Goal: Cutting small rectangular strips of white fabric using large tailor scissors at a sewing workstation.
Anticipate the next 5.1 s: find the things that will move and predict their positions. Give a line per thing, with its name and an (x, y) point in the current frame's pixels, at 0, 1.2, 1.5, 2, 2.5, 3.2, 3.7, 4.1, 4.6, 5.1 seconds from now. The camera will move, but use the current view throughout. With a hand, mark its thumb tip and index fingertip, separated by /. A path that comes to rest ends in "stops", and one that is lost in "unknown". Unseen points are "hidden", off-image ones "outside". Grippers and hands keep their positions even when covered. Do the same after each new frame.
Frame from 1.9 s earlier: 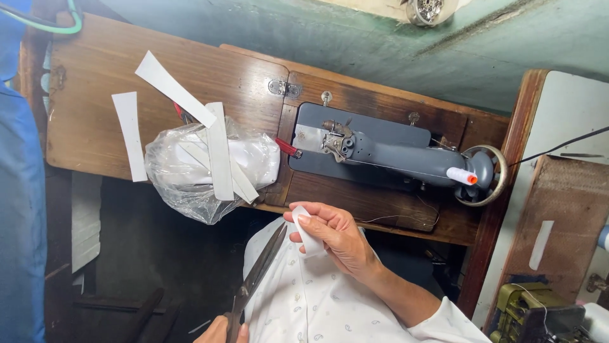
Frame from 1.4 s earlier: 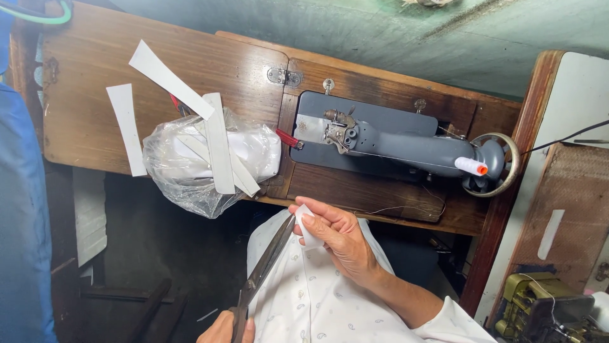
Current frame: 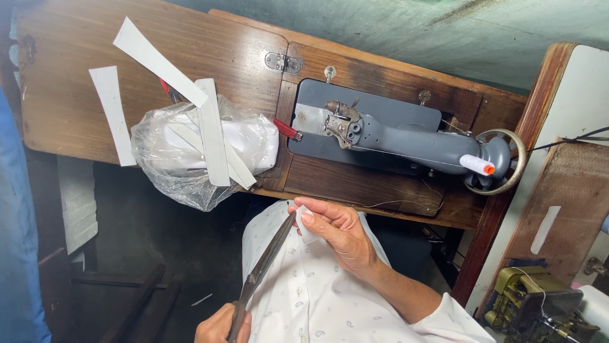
large metal tailor scissors: (251, 281) (250, 281) (238, 282) (212, 248) (217, 227) (207, 211) (178, 237) (193, 234) (228, 249) (207, 239)
long white fabric strip: (305, 224) (305, 226) (307, 220) (306, 208) (278, 238) (267, 194) (316, 154) (311, 156) (308, 156) (299, 160)
left hand: (249, 314)/(247, 319) (242, 312)/(245, 320) (236, 314)/(241, 324) (233, 289)/(242, 301) (262, 285)/(273, 262) (258, 247)/(276, 249) (212, 265)/(237, 267) (225, 267)/(243, 273) (241, 287)/(243, 291) (229, 279)/(242, 286)
right hand: (306, 218)/(296, 199) (305, 220)/(294, 203) (308, 218)/(297, 197) (308, 222)/(301, 173) (269, 233)/(269, 234) (280, 221)/(270, 202) (307, 198)/(312, 164) (303, 203)/(307, 165) (303, 202)/(299, 176) (301, 202)/(289, 181)

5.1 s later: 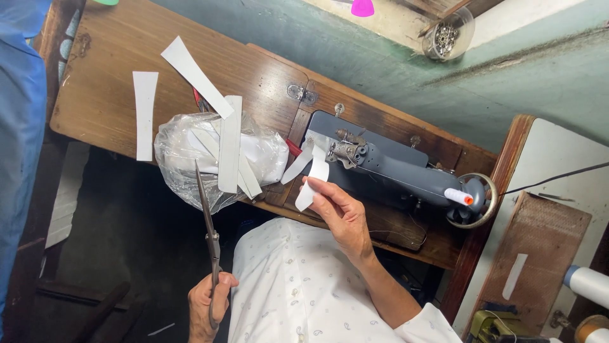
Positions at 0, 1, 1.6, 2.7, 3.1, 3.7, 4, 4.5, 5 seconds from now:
large metal tailor scissors: (211, 236) (213, 231) (242, 255) (258, 265) (261, 263) (260, 259) stops
long white fabric strip: (319, 164) (310, 170) (318, 162) (324, 172) (327, 170) stops
left hand: (226, 278)/(236, 288) (228, 275)/(238, 283) (239, 295)/(239, 304) (247, 301)/(245, 304) (250, 298)/(248, 303) (253, 292)/(249, 296) (255, 291)/(252, 294) (255, 290)/(250, 293) (249, 289)/(247, 293)
right hand: (316, 200)/(308, 181) (304, 202)/(310, 174) (307, 200)/(314, 171) (308, 218)/(326, 183) (311, 217)/(330, 182) (311, 213)/(330, 178) stops

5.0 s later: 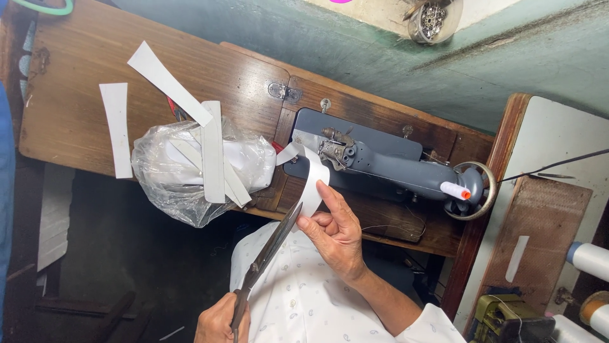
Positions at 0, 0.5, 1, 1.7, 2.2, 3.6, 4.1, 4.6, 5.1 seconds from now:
right hand: (302, 222)/(320, 184) (301, 226)/(314, 186) (300, 219)/(316, 177) (296, 221)/(315, 181) (303, 212)/(320, 171) (297, 224)/(312, 188) (295, 226)/(308, 190) (295, 227)/(306, 188) (298, 224)/(312, 186)

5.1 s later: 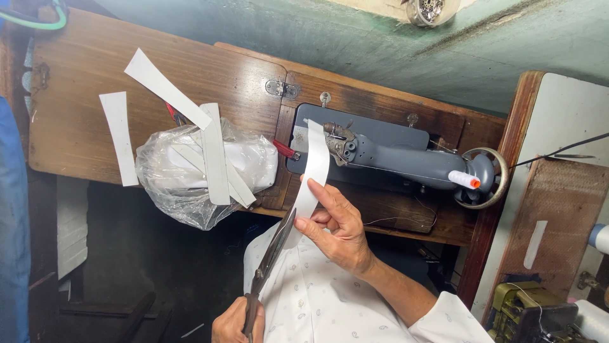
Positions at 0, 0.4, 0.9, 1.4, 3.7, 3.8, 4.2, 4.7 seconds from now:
large metal tailor scissors: (260, 274) (259, 276) (258, 276) (214, 237) (195, 282) (197, 283) (198, 263) (206, 240)
long white fabric strip: (315, 171) (312, 179) (316, 177) (290, 198) (274, 238) (269, 246) (259, 245) (261, 239)
left hand: (261, 306)/(260, 309) (260, 306)/(259, 309) (257, 309)/(259, 315) (233, 277)/(253, 278) (185, 310)/(183, 318) (209, 316)/(211, 336) (217, 308)/(231, 317) (250, 282)/(257, 282)
right hand: (299, 224)/(310, 185) (296, 227)/(307, 189) (302, 220)/(314, 179) (291, 214)/(287, 177) (272, 225)/(259, 212) (268, 237)/(256, 216) (264, 252)/(265, 210) (279, 255)/(277, 234)

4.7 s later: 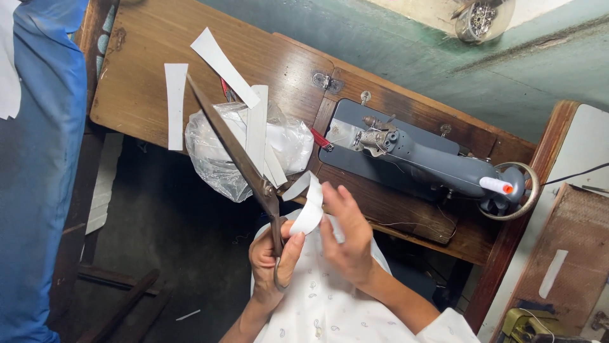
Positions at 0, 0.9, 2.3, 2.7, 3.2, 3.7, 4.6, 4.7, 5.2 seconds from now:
large metal tailor scissors: (265, 191) (268, 256) (268, 273) (268, 273) (269, 269) (267, 272) (266, 266) (267, 266) (274, 261)
long white fabric strip: (312, 200) (379, 157) (360, 165) (358, 163) (357, 162) (356, 164) (349, 157) (351, 157) (358, 154)
left hand: (299, 234)/(304, 238) (266, 288)/(262, 298) (266, 307)/(259, 306) (267, 308)/(260, 306) (260, 298)/(260, 303) (257, 301)/(258, 307) (260, 299)/(257, 299) (262, 298)/(257, 298) (258, 292)/(260, 293)
right hand: (325, 219)/(326, 198) (355, 192)/(368, 167) (333, 209)/(351, 181) (332, 208)/(349, 179) (332, 205)/(348, 176) (331, 207)/(347, 180) (333, 200)/(348, 166) (333, 201)/(352, 164) (335, 202)/(356, 170)

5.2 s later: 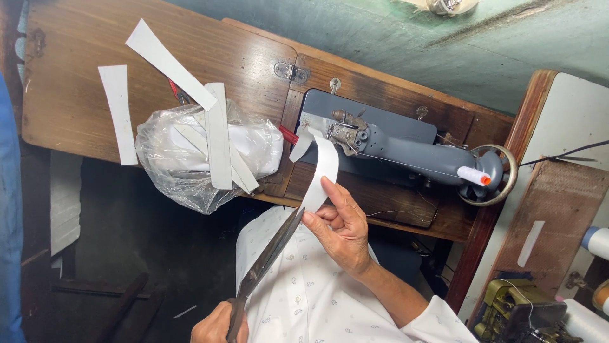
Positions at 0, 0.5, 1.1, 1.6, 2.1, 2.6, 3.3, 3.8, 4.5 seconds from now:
left hand: (237, 312)/(240, 313) (242, 311)/(243, 316) (243, 310)/(245, 315) (252, 308)/(249, 311) (242, 305)/(243, 316) (244, 308)/(245, 313) (245, 304)/(245, 316) stops
right hand: (306, 218)/(325, 182) (305, 220)/(324, 182) (303, 219)/(323, 181) (301, 222)/(320, 183) (300, 223)/(319, 185) (302, 215)/(319, 172) (299, 221)/(315, 182) (302, 212)/(315, 170) (300, 220)/(316, 181)

